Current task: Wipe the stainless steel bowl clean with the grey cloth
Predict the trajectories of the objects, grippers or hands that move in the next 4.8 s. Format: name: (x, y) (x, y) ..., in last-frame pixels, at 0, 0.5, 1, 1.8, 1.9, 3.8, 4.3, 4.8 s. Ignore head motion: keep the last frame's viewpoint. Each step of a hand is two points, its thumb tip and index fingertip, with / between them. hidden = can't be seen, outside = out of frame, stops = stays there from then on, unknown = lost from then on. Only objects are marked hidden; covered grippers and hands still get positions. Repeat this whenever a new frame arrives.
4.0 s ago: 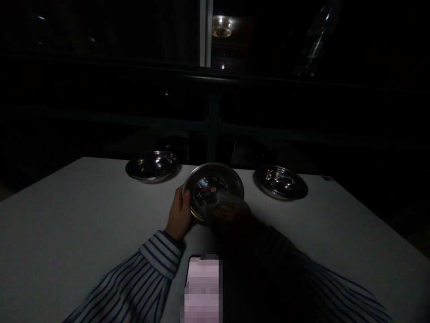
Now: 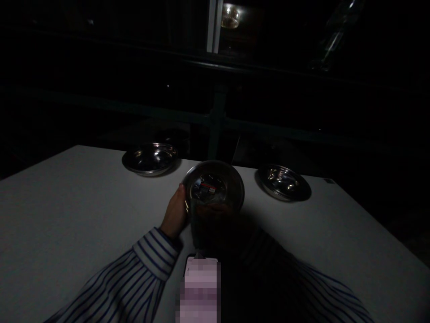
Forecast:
grey cloth: (200, 220) (199, 221) (197, 220) (218, 211) (207, 214) (203, 217) (203, 216) hidden

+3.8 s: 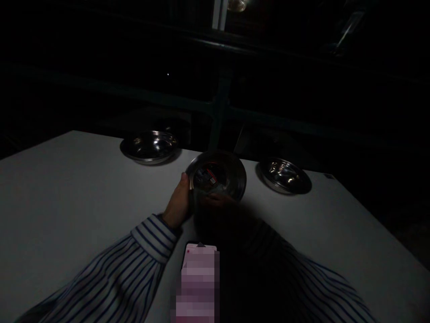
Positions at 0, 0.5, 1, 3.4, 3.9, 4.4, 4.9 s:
grey cloth: (203, 206) (203, 205) hidden (205, 206) (223, 199) (196, 210) (195, 211)

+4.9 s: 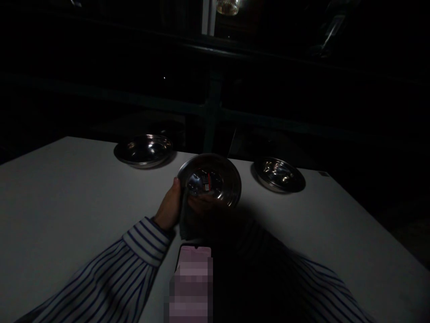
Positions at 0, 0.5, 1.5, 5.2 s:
left hand: (178, 176)/(194, 178) (178, 176)/(195, 178) (180, 177)/(194, 175) (173, 176)/(191, 187)

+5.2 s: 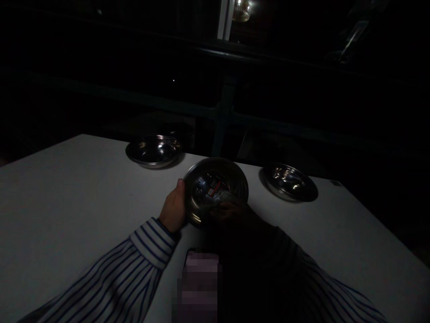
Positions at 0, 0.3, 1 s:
grey cloth: hidden (200, 215) (216, 210)

